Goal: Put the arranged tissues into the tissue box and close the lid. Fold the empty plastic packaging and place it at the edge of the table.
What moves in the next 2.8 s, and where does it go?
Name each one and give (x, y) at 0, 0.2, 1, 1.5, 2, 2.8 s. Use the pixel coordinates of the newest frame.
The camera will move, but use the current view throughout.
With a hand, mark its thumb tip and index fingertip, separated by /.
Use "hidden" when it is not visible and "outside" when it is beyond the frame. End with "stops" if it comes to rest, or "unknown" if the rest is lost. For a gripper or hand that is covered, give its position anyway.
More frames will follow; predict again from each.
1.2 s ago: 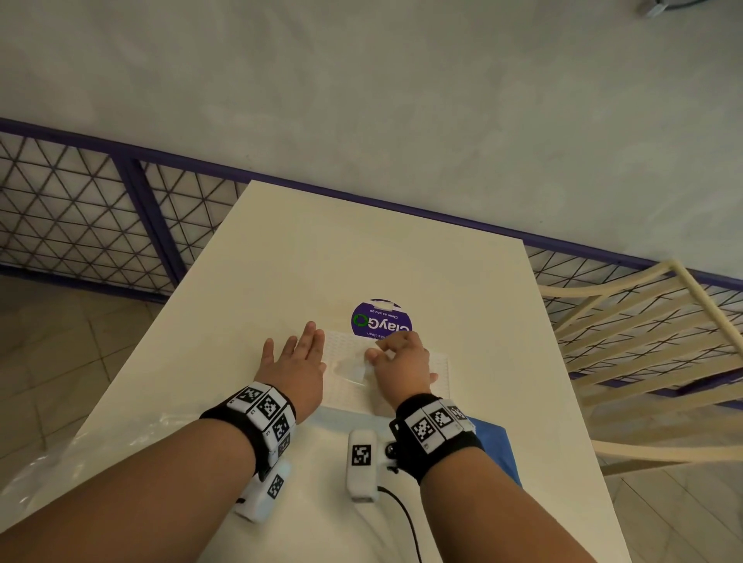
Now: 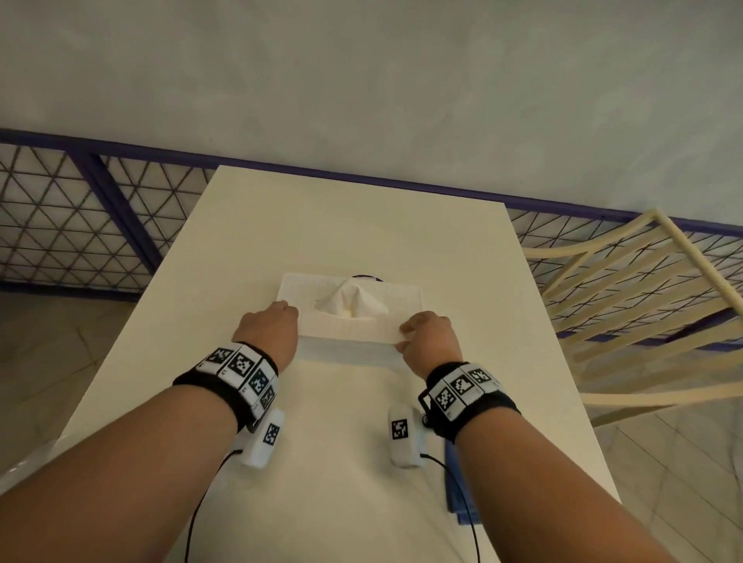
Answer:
clear plastic packaging: (23, 468) (44, 473) (112, 491) (193, 447) (370, 504) (377, 502)
left hand: (279, 334)/(290, 327) (272, 340)/(286, 300) (108, 461)/(96, 441) (219, 369)/(211, 377) (322, 402)/(327, 394) (360, 422)/(355, 385)
right hand: (402, 339)/(404, 326) (397, 341)/(399, 320) (123, 509)/(165, 521) (299, 397)/(293, 381) (421, 405)/(405, 404) (403, 434)/(401, 401)

